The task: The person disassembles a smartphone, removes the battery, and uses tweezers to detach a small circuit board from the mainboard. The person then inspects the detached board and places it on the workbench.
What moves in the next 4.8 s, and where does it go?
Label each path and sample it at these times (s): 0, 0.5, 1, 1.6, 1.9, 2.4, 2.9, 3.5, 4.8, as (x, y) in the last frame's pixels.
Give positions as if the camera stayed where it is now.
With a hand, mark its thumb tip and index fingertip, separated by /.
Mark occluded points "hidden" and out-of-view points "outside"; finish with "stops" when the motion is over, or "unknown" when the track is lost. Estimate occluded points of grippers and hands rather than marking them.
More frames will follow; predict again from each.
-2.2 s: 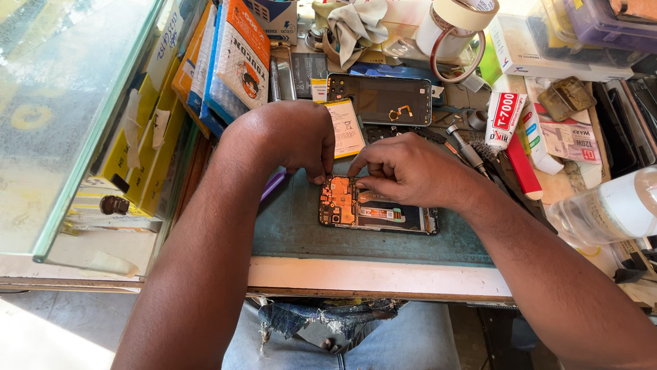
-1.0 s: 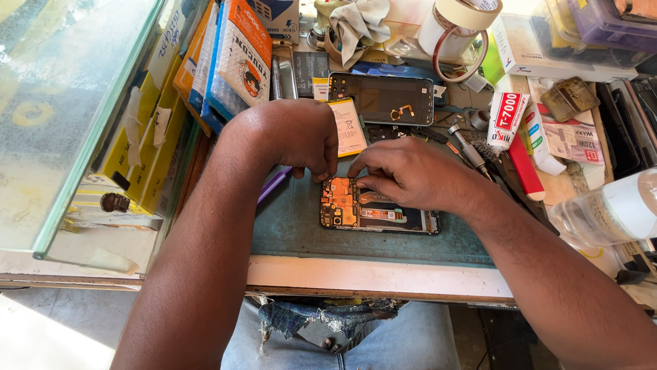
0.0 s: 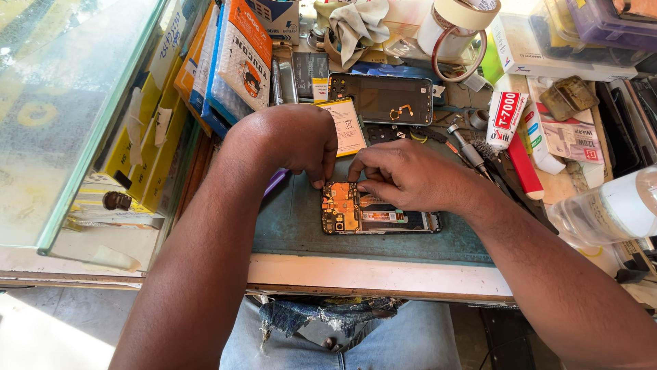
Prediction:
opened smartphone chassis: (382, 212) (382, 213) (383, 215) (394, 222) stops
left hand: (311, 188)/(322, 179) (313, 191)/(324, 180) (313, 189)/(321, 176) (319, 194)/(327, 187) (319, 202)/(329, 187) (323, 197)/(330, 185) (324, 198)/(330, 193) (334, 206)/(334, 188) (332, 192)/(331, 185)

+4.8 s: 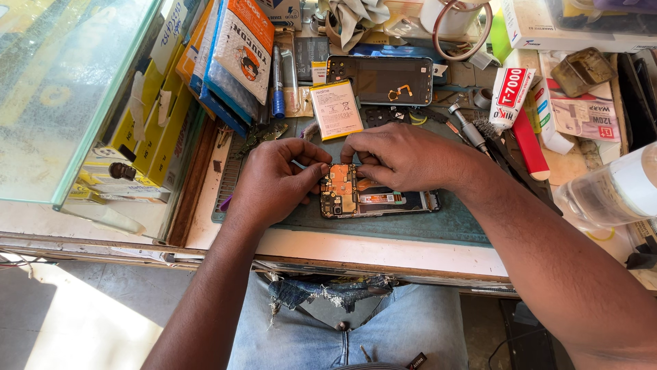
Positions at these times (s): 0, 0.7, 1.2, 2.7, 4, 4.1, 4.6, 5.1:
right hand: (360, 175)/(348, 161) (361, 186)/(340, 164) (361, 188)/(340, 164) (360, 192)/(344, 166) (337, 216)/(342, 204) stops

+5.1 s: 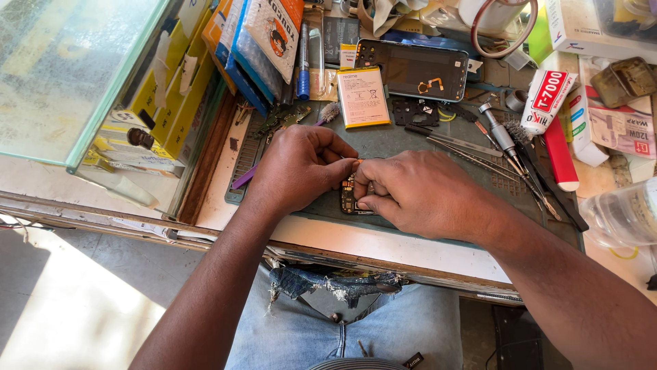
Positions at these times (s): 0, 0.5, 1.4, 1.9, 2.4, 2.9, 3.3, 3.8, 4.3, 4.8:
copper-shielded phone mainboard: (352, 186) (356, 183) (355, 185) (362, 177) (363, 172) (371, 134) (395, 115) (417, 110) (418, 109) (412, 112)
left hand: (352, 166)/(348, 158) (352, 166)/(348, 158) (351, 167)/(347, 159) (355, 154)/(351, 151) (353, 146)/(351, 147) (343, 130)/(352, 142) (364, 132)/(364, 126) (388, 109)/(394, 103) (390, 106)/(394, 101) (386, 104)/(390, 100)
right hand: (362, 206)/(364, 191) (365, 205)/(368, 191) (363, 208)/(366, 194) (383, 172)/(385, 155) (385, 218)/(375, 167) (394, 142)/(402, 132) (411, 114)/(410, 118) (441, 96)/(433, 117) (443, 128)/(426, 122) (441, 130)/(431, 120)

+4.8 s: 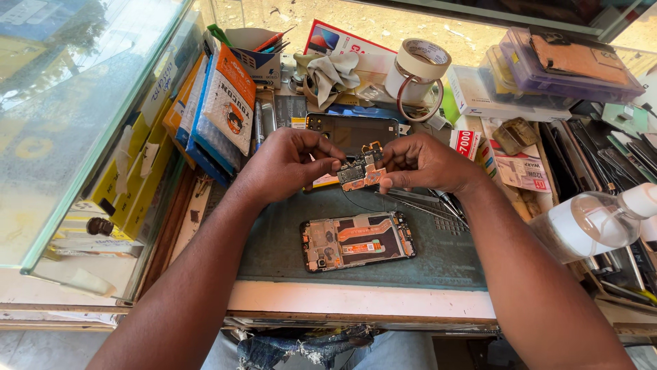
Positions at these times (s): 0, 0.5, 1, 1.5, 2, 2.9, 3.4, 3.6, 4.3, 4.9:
copper-shielded phone mainboard: (361, 170) (360, 168) (361, 166) (359, 163) (359, 157) (365, 135) (345, 144) (339, 151) (342, 160) (339, 157)
left hand: (339, 166)/(342, 162) (336, 167)/(338, 161) (336, 166)/(335, 161) (336, 161)/(336, 154) (337, 156)/(338, 150) (339, 149)/(337, 146) (326, 126)/(331, 137) (328, 129)/(332, 135) (335, 148)/(336, 138) (333, 140)/(335, 134)
right hand: (387, 183)/(379, 174) (384, 180)/(376, 174) (385, 162)/(373, 164) (380, 161)/(375, 165) (382, 152)/(377, 158) (392, 131)/(384, 136) (363, 170)/(362, 153) (350, 186)/(356, 164) (357, 158)/(357, 132) (344, 192)/(350, 117)

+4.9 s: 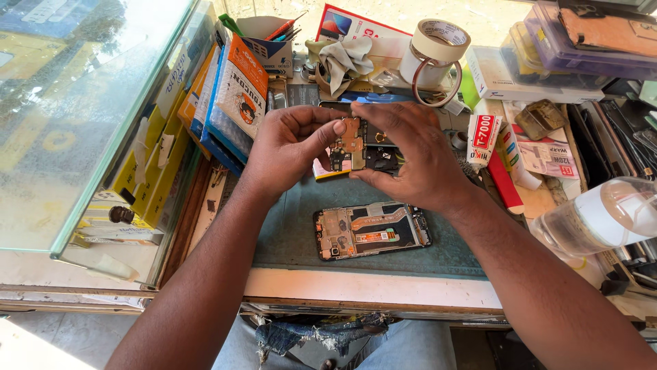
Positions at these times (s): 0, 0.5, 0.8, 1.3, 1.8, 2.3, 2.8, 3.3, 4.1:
copper-shielded phone mainboard: (347, 145) (367, 120) (385, 103) (369, 119) (375, 120) (374, 120) (371, 125) (367, 128) (362, 134)
small square camera module: (335, 252) (335, 252) (335, 252) (335, 252) (335, 252) (334, 238) (336, 237) (337, 236) (336, 154)
left hand: (341, 128)/(344, 122) (364, 169)/(356, 97) (335, 203)/(323, 183) (322, 208)/(326, 197) (322, 230)/(328, 221) (324, 240)/(328, 229) (328, 238)/(335, 229) (326, 232)/(328, 228) (325, 158)/(322, 149)
right hand: (353, 181)/(357, 103) (364, 160)/(383, 81) (373, 146)/(404, 69) (368, 156)/(382, 81) (371, 153)/(388, 82) (368, 158)/(385, 86) (366, 163)/(380, 90) (364, 167)/(376, 93) (362, 172)/(370, 98)

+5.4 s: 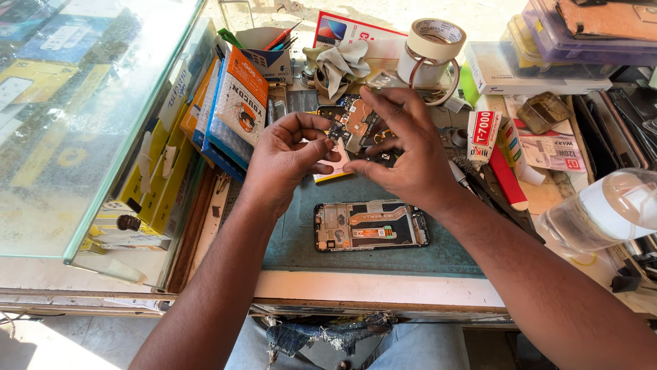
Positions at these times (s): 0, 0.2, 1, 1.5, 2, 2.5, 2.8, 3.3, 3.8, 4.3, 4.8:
copper-shielded phone mainboard: (354, 122) (349, 128) (360, 141) (363, 143) (364, 140) (366, 140) (365, 139) (364, 138) (365, 139) (367, 137) (370, 134)
left hand: (328, 141)/(326, 126) (322, 142)/(320, 124) (333, 144)/(328, 121) (335, 144)/(327, 121) (342, 147)/(336, 126) (344, 152)/(341, 147) (341, 149)/(341, 149) (340, 149)/(340, 148) (341, 151)/(341, 149) (342, 152)/(342, 150) (349, 158)/(346, 153)
right hand: (348, 170)/(361, 91) (361, 148)/(367, 90) (359, 154)/(360, 136) (354, 156)/(355, 143) (358, 151)/(361, 139) (359, 151)/(363, 138) (358, 148)/(359, 133) (359, 145)/(359, 131) (359, 150)/(358, 133) (358, 150)/(364, 135) (360, 149)/(366, 131)

